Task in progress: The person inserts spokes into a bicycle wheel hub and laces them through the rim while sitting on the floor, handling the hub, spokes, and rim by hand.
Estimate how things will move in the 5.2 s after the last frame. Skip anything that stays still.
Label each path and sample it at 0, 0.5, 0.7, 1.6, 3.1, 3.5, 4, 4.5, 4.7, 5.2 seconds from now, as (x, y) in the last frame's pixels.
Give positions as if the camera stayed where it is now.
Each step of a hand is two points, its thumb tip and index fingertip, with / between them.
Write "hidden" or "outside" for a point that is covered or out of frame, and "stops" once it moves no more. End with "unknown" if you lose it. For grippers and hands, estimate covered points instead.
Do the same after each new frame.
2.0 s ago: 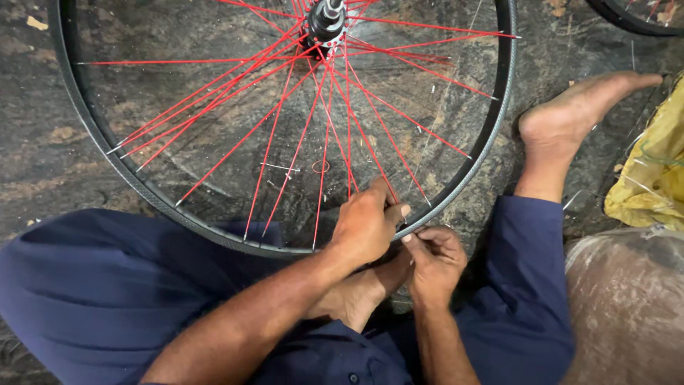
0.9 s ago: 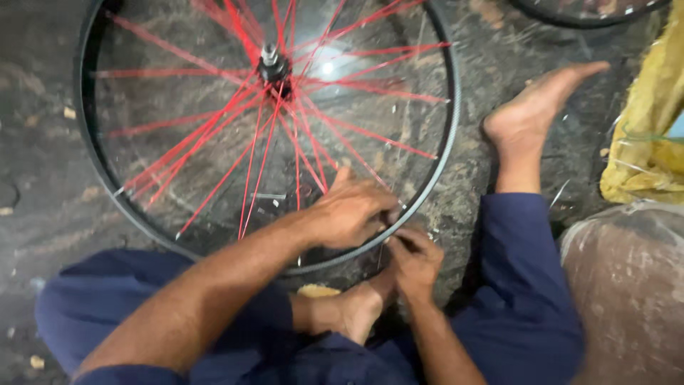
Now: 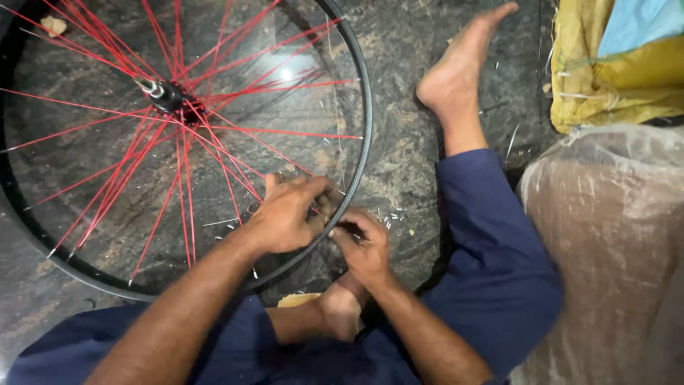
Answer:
black bicycle wheel with red spokes: (177, 107) (169, 106) (164, 102) (149, 111) (89, 98) (91, 106) (75, 92) (132, 85) (164, 92) (151, 99)
left hand: (325, 217)/(329, 200) (324, 214)/(328, 197) (320, 213)/(325, 197) (309, 208)/(314, 200) (248, 204)/(238, 202) (250, 209)/(242, 206) (250, 214)/(244, 210) (237, 164)/(236, 164) (238, 143)/(240, 145) (243, 178)/(243, 176)
right hand: (331, 231)/(337, 218) (325, 234)/(333, 214) (320, 236)/(329, 214) (332, 222)/(325, 211) (253, 261)/(237, 247) (320, 249)/(304, 232) (313, 139)/(320, 95) (367, 187)/(373, 150) (361, 216)/(358, 182) (342, 267)/(328, 223)

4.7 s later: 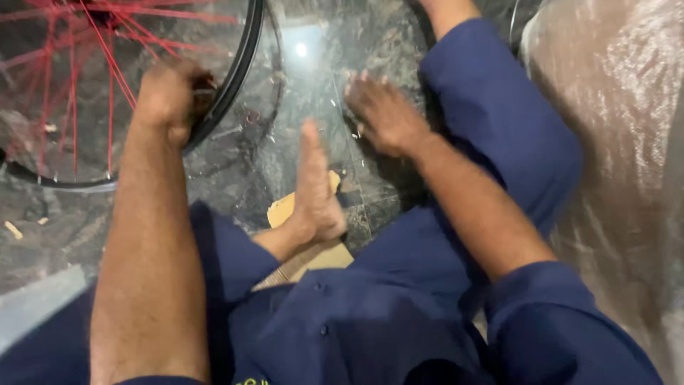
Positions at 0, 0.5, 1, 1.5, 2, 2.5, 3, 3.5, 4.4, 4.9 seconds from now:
black bicycle wheel with red spokes: (98, 13) (85, 22) (34, 6) (46, 2) (34, 9) (59, 24) (88, 54) (114, 67) (110, 71) (116, 39)
small silver spoke nipples: (384, 130) (383, 121) (374, 96) (358, 74) (364, 91) (375, 104) (337, 133) (321, 130) (334, 132) (339, 129)
left hand: (199, 62)/(203, 65) (211, 99)/(211, 97) (199, 97)/(202, 94) (205, 105)/(205, 102) (220, 108)/(217, 102) (237, 115)/(233, 111) (264, 120)/(256, 114) (270, 119)/(259, 116) (273, 121)/(265, 120) (301, 128)/(293, 117)
right hand: (358, 129)/(348, 89) (347, 187)/(325, 142) (357, 129)/(376, 70) (339, 101)/(364, 42) (383, 120)/(362, 95) (378, 108)/(374, 99) (333, 139)/(337, 131) (312, 133)/(312, 122) (322, 137)/(325, 125) (321, 134)/(326, 126)

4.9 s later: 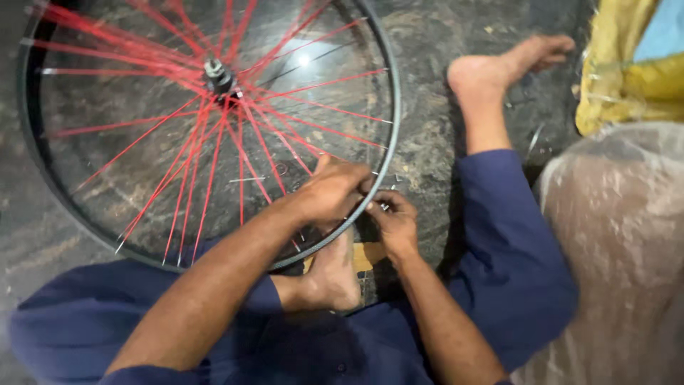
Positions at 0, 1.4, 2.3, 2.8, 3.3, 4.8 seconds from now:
black bicycle wheel with red spokes: (220, 90) (226, 92) (199, 98) (203, 100) (209, 103) (233, 122)
small silver spoke nipples: (385, 205) (398, 182) (373, 192) (376, 196) (394, 211) hidden
left hand: (366, 202)/(361, 191) (360, 190)/(362, 180) (346, 192)/(351, 182) (347, 195)/(352, 185) (347, 203)/(345, 192) (179, 123)/(190, 117)
right hand: (366, 205)/(371, 199) (400, 179)/(405, 177) (374, 189)/(379, 182) (382, 193)/(381, 192) (388, 195)/(387, 193) (378, 198)/(380, 195)

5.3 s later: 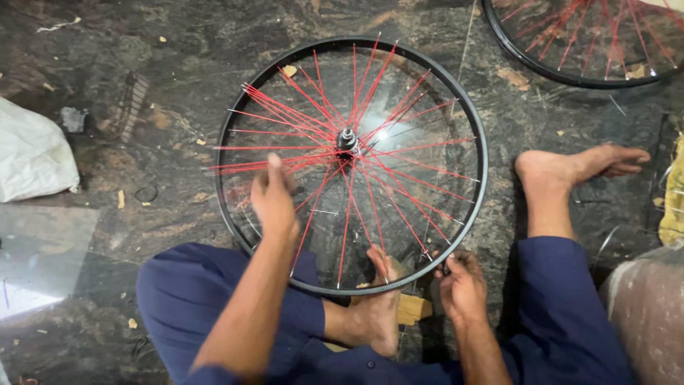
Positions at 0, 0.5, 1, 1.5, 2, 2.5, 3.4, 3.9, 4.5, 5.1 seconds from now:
black bicycle wheel with red spokes: (349, 158) (345, 155) (345, 155) (339, 154) (339, 157) (338, 158) (345, 150) (333, 152) (343, 154) (343, 152)
small silver spoke nipples: hidden hidden hidden (445, 291) hidden hidden hidden hidden (430, 278) (431, 276)
left hand: (277, 161)/(283, 165) (391, 243)/(380, 230) (384, 230)/(376, 227) (392, 254)/(383, 247) (401, 251)/(392, 242) (400, 252)/(391, 244) (382, 266)/(381, 252) (404, 259)/(410, 251) (412, 258)/(422, 245) (413, 254)/(419, 246)
right hand: (451, 255)/(453, 253) (443, 256)/(448, 254) (444, 260)/(450, 256) (443, 276)/(443, 268) (420, 283)/(421, 278) (417, 283)/(419, 276) (418, 279)/(421, 268) (405, 270)/(407, 257) (410, 276)/(415, 260) (412, 277)/(417, 258)

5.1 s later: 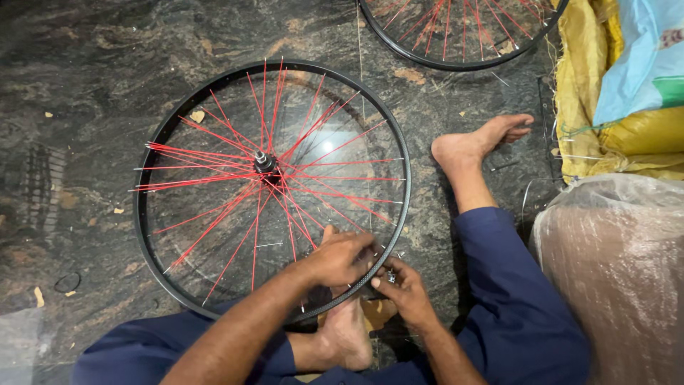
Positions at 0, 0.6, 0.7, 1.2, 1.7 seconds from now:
left hand: (367, 261)/(372, 252) (369, 257)/(372, 248) (366, 249)/(363, 231) (330, 279)/(324, 275) (381, 266)/(375, 262)
right hand: (374, 283)/(373, 263) (382, 267)/(375, 259) (384, 259)/(379, 263) (378, 246)/(382, 249) (418, 285)/(415, 275)

